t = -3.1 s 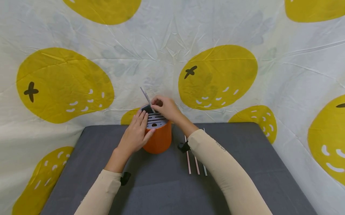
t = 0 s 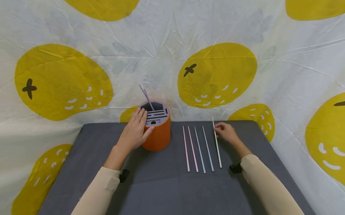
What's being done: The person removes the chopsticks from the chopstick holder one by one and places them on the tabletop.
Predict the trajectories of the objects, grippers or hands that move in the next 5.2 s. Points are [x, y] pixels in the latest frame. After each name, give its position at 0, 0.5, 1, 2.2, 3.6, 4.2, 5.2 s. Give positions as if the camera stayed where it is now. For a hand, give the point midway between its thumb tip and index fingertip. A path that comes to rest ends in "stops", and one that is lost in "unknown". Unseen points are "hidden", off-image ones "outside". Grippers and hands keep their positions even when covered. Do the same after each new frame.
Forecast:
pale green chopstick: [217, 142] [217, 147] [216, 148] [215, 149] [215, 149] [215, 149] hidden
pale green chopstick: [149, 100] [149, 100] [149, 100] [149, 100] [149, 100] [148, 100] [155, 94]
right hand: [218, 129] [217, 133] [216, 135] [201, 117] [152, 98] [151, 101] [158, 90]

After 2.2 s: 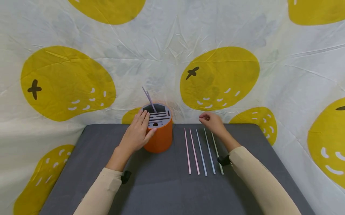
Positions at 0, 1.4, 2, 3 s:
pale green chopstick: [151, 102] [151, 102] [151, 102] [157, 96]
right hand: [203, 119] [155, 100] [154, 102] [160, 92]

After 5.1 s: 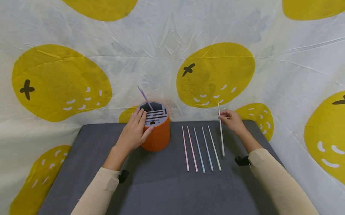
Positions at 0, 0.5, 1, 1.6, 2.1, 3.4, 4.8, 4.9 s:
pale green chopstick: [221, 129] [222, 140] [223, 145] [222, 147] [222, 148] [218, 137] stops
right hand: [224, 116] [223, 126] [223, 131] [222, 134] [222, 135] [186, 103] [151, 101] [150, 101]

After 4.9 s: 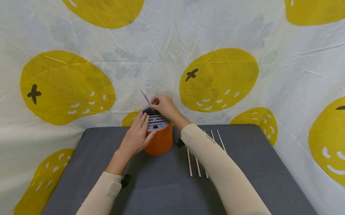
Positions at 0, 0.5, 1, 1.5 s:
purple chopstick: [149, 102] [150, 102] [156, 99] [166, 93]
right hand: [153, 105] [154, 105] [159, 97] [172, 87]

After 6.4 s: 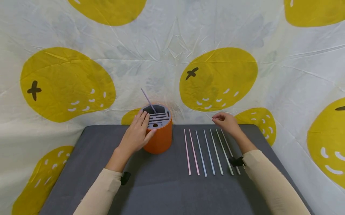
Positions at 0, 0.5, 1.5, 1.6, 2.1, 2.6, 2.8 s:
purple chopstick: [149, 100] [149, 100] [149, 100] [149, 100] [149, 101] [155, 96] [159, 91]
right hand: [217, 120] [196, 107] [155, 98] [153, 99] [150, 100] [156, 94] [161, 86]

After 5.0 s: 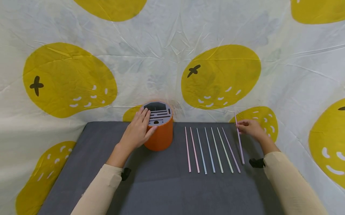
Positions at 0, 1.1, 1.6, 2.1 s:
purple chopstick: [239, 139] [238, 147] stops
right hand: [240, 126] [238, 138] stops

